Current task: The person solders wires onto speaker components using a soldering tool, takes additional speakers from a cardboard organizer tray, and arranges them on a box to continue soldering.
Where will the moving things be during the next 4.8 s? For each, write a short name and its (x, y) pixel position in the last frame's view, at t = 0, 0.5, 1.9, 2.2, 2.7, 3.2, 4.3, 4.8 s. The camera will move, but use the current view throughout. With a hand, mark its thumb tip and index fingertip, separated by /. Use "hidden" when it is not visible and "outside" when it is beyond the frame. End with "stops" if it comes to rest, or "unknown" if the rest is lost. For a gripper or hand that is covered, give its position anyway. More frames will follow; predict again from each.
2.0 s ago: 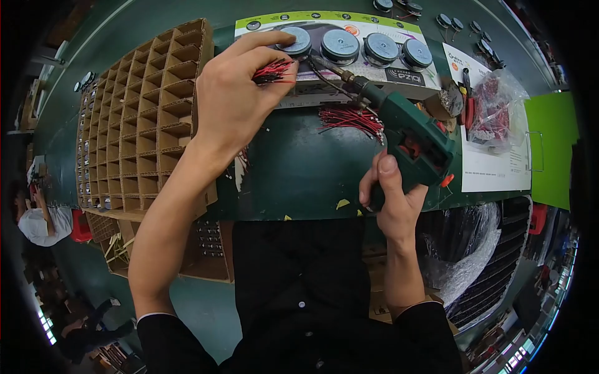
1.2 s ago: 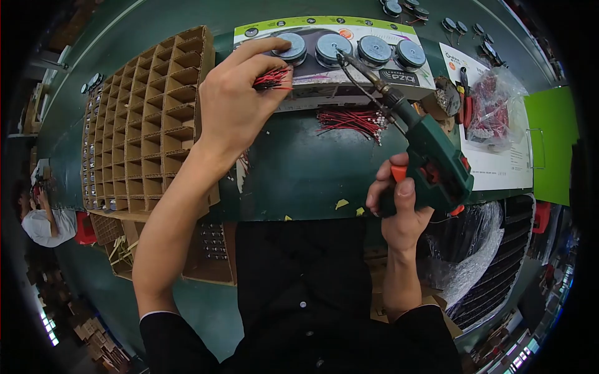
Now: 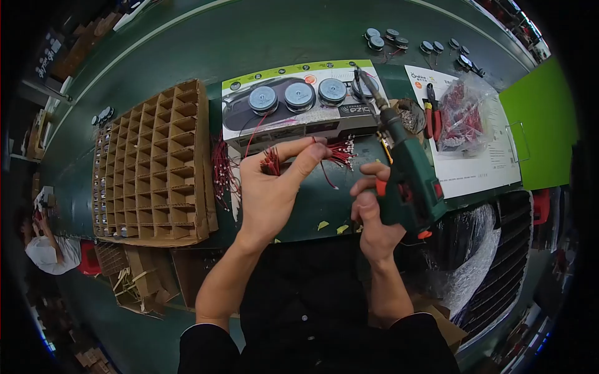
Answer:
green soldering gun: (410, 178) (398, 130) (388, 161) (396, 171) (401, 163) (401, 156) (398, 153) (419, 166)
bundle of red and black wires: (272, 163) (279, 174) (279, 123) (279, 125) (280, 126) (264, 127) (292, 122) (294, 123)
red and black wire lead: (325, 168) (322, 193) hidden hidden hidden (282, 152) hidden hidden
left hand: (317, 148)/(320, 142) (322, 177)/(324, 166) (288, 117)/(288, 110) (290, 118)/(288, 111) (290, 120)/(290, 112) (291, 123)/(286, 113) (305, 113)/(298, 108) (307, 115)/(300, 109)
right hand: (362, 191)/(380, 165) (332, 164)/(359, 130) (362, 183)/(362, 177) (371, 193)/(368, 176) (381, 180)/(375, 174) (386, 172)/(376, 167) (376, 176)/(375, 169) (397, 187)/(389, 172)

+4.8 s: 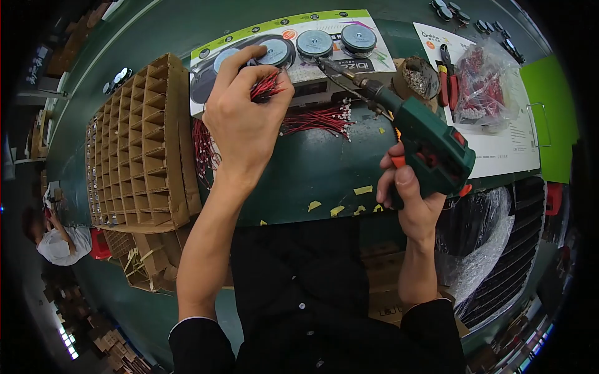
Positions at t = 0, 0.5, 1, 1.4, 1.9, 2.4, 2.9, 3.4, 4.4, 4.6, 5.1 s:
green soldering gun: (431, 142) (445, 148) (368, 157) (453, 154) (394, 98) (320, 16) (431, 69) (430, 166) (414, 142) (412, 146) (411, 146)
bundle of red and black wires: (266, 88) (168, 77) (224, 162) (204, 150) (268, 144) (249, 142) (266, 98) (287, 69) stops
red and black wire lead: hidden hidden hidden (342, 125) (326, 132) (271, 157) hidden hidden hidden hidden hidden
left hand: (282, 77)/(272, 70) (184, 22)/(241, 33) (215, 117)/(287, 133) (232, 108)/(253, 116) (312, 140)/(317, 123) (277, 131)/(275, 117) (276, 90)/(275, 76) (293, 68)/(289, 59) stops
right hand: (400, 169)/(391, 147) (365, 169)/(400, 129) (314, 177)/(341, 144) (364, 173)/(407, 137) (321, 148)/(346, 97) (298, 57)/outside (393, 92)/(395, 90) (404, 181)/(397, 168) (382, 159)/(383, 147) (377, 162)/(380, 150) (377, 166)/(382, 149)

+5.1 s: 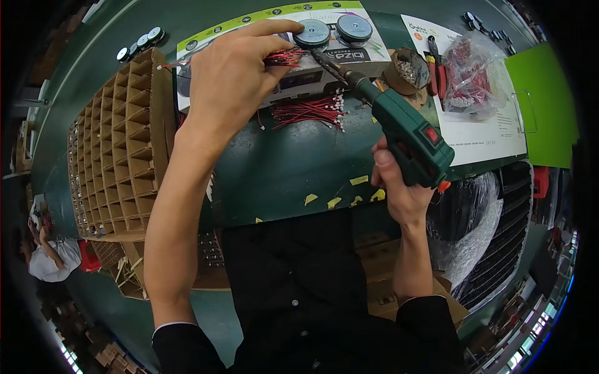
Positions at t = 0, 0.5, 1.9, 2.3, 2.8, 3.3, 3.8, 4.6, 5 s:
green soldering gun: (410, 134) (416, 129) (432, 121) (429, 122) (428, 123) (444, 127) (442, 145) (453, 161) (452, 101)
bundle of red and black wires: (284, 59) (285, 57) (287, 66) (298, 64) (296, 65) (295, 65) (251, 118) (304, 121) (311, 123)
red and black wire lead: hidden hidden hidden hidden hidden hidden hidden (375, 133) (360, 155)
left hand: (290, 55)/(288, 48) (291, 55)/(290, 48) (309, 63)/(300, 56) (316, 59)/(311, 50) unknown
right hand: (377, 155)/(381, 137) (385, 149)/(383, 138) (404, 138)/(397, 144) (404, 139)/(398, 141) (400, 143)/(395, 142) (418, 146)/(403, 141) (373, 171)/(395, 129) (383, 165)/(417, 145) (391, 134)/(404, 98)

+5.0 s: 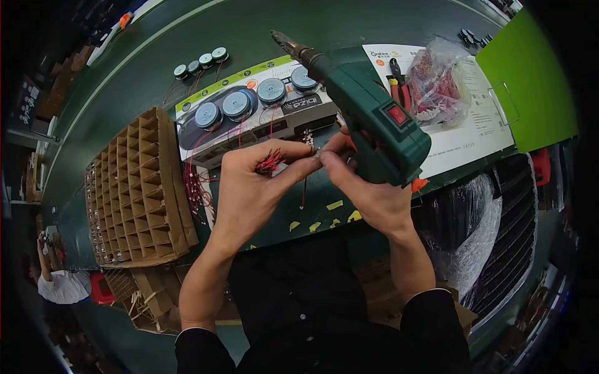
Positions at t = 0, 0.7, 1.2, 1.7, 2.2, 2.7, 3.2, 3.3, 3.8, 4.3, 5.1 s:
green soldering gun: (376, 122) (411, 131) (392, 149) (398, 136) (394, 140) (410, 147) (407, 140) (406, 139) (404, 138) (404, 138) (423, 139)
bundle of red and black wires: (269, 164) (289, 164) (288, 107) (287, 105) (285, 104) (283, 104) (265, 105) (261, 106) (292, 102) (292, 104) (293, 107)
left hand: (311, 162)/(309, 151) (305, 144)/(305, 130) (291, 109)/(291, 97) (292, 105)/(292, 94) (295, 100)/(291, 93) (295, 100)/(291, 93) (296, 96)/(290, 88) (297, 98)/(290, 88) (311, 97)/(306, 90) stops
right hand: (326, 162)/(334, 132) (366, 149)/(365, 144) (370, 164)/(371, 157) (375, 155)/(374, 155) (368, 162)/(370, 155) (382, 167)/(381, 156) (385, 154)/(376, 161) (385, 153)/(377, 159) (380, 155)/(380, 156) (379, 158)/(378, 154) (402, 154)/(395, 148)

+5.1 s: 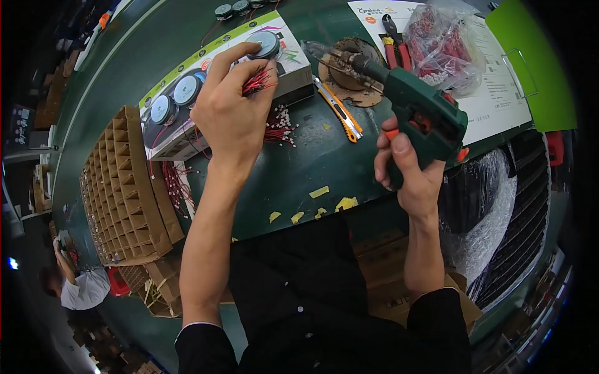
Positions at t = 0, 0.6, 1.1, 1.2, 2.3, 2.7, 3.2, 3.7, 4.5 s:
green soldering gun: (424, 112) (429, 118) (319, 147) stops
bundle of red and black wires: (257, 82) (250, 161) stops
small round silver speaker: (162, 109) (162, 109) (164, 109) (154, 111) (94, 124) stops
small round silver speaker: (187, 90) (187, 90) (187, 90) (186, 92) (94, 117) stops
small round silver speaker: (226, 68) (226, 68) (226, 68) (241, 76) outside outside stops
small round silver speaker: (263, 45) (263, 45) (285, 52) hidden hidden outside stops
small round silver speaker: hidden hidden hidden hidden (106, 264) (110, 265) (112, 265) (115, 266) (109, 276)
small round silver speaker: hidden hidden hidden hidden hidden hidden hidden (72, 210) (93, 219)
left hand: (273, 68)/(266, 64) (286, 177)/(267, 146) (184, 107)/(172, 75) (194, 107)/(182, 77) (61, 220)/(65, 210) (119, 263)/(113, 263) (128, 264)/(116, 261) (121, 265)/(114, 266) (112, 276)/(108, 273)
right hand: (395, 134)/(387, 124) (422, 126)/(409, 139) (255, 58)/(211, 43) (249, 69)/(210, 69) (106, 112)/(102, 107) (102, 251)/(103, 251) (117, 258)/(117, 254) (62, 219)/(68, 212) (89, 211)/(88, 210)

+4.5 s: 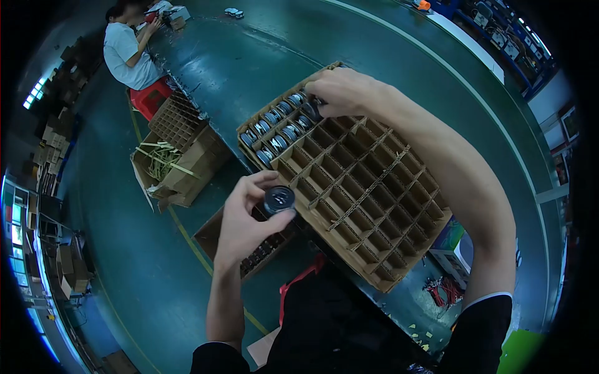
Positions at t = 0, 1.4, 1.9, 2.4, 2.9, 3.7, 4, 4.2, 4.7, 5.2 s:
green soldering gun: (490, 354) (490, 354) (490, 354) (490, 354) (490, 354) (490, 354) (490, 354) (490, 354) (469, 351) (472, 365)
bundle of red and black wires: (434, 294) (434, 294) (434, 294) (434, 294) (434, 294) (434, 294) (434, 294) (434, 294) (436, 297) (422, 299)
small round silver speaker: (279, 199) (484, 249) (483, 259) (483, 259) (483, 259) (484, 267) stops
small round silver speaker: hidden hidden (478, 253) (475, 243) (476, 240) hidden hidden hidden (476, 252) (476, 252)
small round silver speaker: (312, 109) (493, 283) (493, 284) (493, 284) (493, 284) (493, 284) (493, 281) (491, 278) stops
small round silver speaker: hidden hidden (497, 310) (501, 289) (499, 290) (497, 291) (494, 287) stops
left hand: (288, 210)/(272, 185) (480, 260)/(494, 244) (466, 275)/(496, 251) (470, 258)/(481, 235) (468, 248)/(490, 236) (479, 281)/(490, 260) (484, 289)/(498, 275) (483, 286)/(498, 274) (432, 302)/(437, 299) (435, 307)/(434, 299)
right hand: (331, 108)/(324, 100) (487, 289)/(495, 285) (494, 304)/(497, 302) (492, 294)/(499, 282) (493, 296)/(502, 273) (511, 288)/(513, 273) (493, 293)/(503, 278) (493, 296)/(500, 281) (455, 351)/(448, 357) (462, 357)/(461, 354)

